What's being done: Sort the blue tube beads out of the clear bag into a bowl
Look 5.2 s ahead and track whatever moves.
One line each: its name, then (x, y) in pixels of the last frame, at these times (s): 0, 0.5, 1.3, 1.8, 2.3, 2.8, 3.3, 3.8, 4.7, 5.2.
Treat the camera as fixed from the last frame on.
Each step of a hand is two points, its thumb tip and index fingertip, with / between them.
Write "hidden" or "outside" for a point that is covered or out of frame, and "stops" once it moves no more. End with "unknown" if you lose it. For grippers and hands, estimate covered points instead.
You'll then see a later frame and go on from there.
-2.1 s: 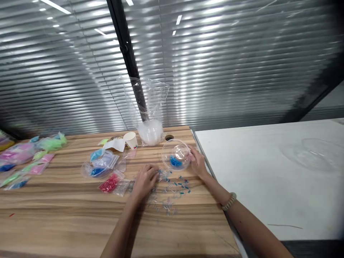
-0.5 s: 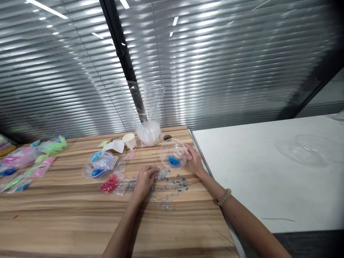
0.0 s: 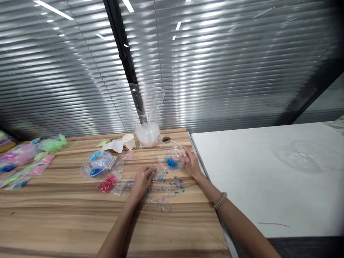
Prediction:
clear plastic bowl: (171, 156) (172, 156) (172, 156) (170, 157) (166, 162) (171, 153) stops
left hand: (154, 174)/(156, 171) (154, 174)/(155, 175) (152, 170)/(153, 172) (155, 168)/(152, 169) (157, 171)/(158, 171) (159, 176)/(163, 176) (160, 178)/(163, 179) (160, 178)/(162, 181) (154, 178)/(157, 180) (152, 177)/(156, 178)
right hand: (184, 155)/(181, 148) (184, 155)/(181, 148) (184, 155)/(181, 148) (183, 157)/(181, 148) (177, 165)/(175, 151) (184, 155)/(182, 147) stops

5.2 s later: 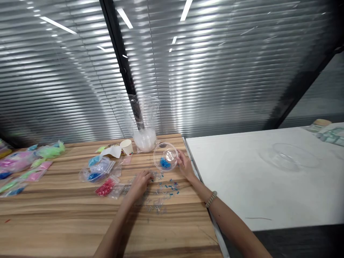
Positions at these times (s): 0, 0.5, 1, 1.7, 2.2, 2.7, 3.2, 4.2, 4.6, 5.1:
clear plastic bowl: (166, 156) (166, 156) (165, 156) (165, 156) (165, 156) (164, 159) (162, 164) (166, 156) stops
left hand: (149, 180)/(153, 181) (152, 181)/(153, 183) (158, 180)/(161, 180) (160, 183)/(162, 180) (157, 180)/(161, 180) (156, 175)/(157, 174) (156, 175)/(159, 176) (162, 182)/(165, 174) (161, 183)/(167, 179) (161, 183)/(166, 179)
right hand: (177, 157)/(176, 150) (177, 157)/(176, 150) (177, 157)/(175, 151) (177, 157)/(175, 151) (177, 157)/(175, 150) (176, 159)/(174, 151) (174, 164)/(171, 153) (177, 157)/(176, 150) stops

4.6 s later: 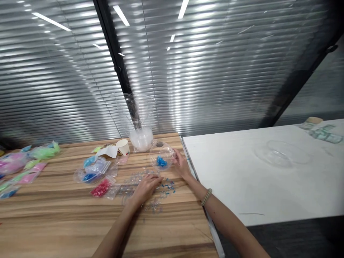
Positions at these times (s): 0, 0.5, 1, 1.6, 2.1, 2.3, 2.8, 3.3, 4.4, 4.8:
clear plastic bowl: (162, 156) (162, 156) (160, 158) (161, 158) (161, 158) (161, 158) (160, 161) (158, 165) (159, 161) (159, 161)
left hand: (157, 183)/(163, 179) (158, 183)/(162, 179) (151, 176)/(156, 173) (152, 173)/(152, 169) (154, 174)/(152, 170) (154, 175)/(152, 171) (151, 173)/(150, 169) (153, 174)/(154, 175) (163, 187)/(164, 187) (163, 186)/(163, 188)
right hand: (173, 157)/(172, 149) (172, 157)/(172, 149) (171, 159)/(171, 150) (171, 159)/(170, 151) (172, 159)/(171, 151) (171, 159)/(170, 151) (170, 161)/(169, 151) (169, 165)/(166, 155) (169, 162)/(168, 152) (169, 162)/(168, 152)

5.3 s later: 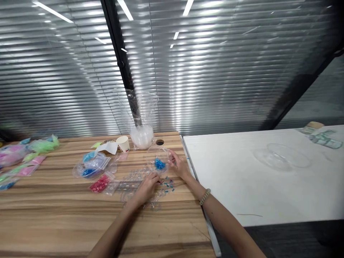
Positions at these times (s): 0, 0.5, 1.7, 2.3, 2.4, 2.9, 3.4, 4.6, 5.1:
left hand: (159, 182)/(162, 185) (160, 184)/(163, 186) (164, 182)/(168, 182) (165, 183)/(169, 183) (165, 183)/(170, 183) (165, 184)/(169, 184) (160, 174)/(158, 171) (153, 170)/(152, 167) (154, 174)/(155, 169)

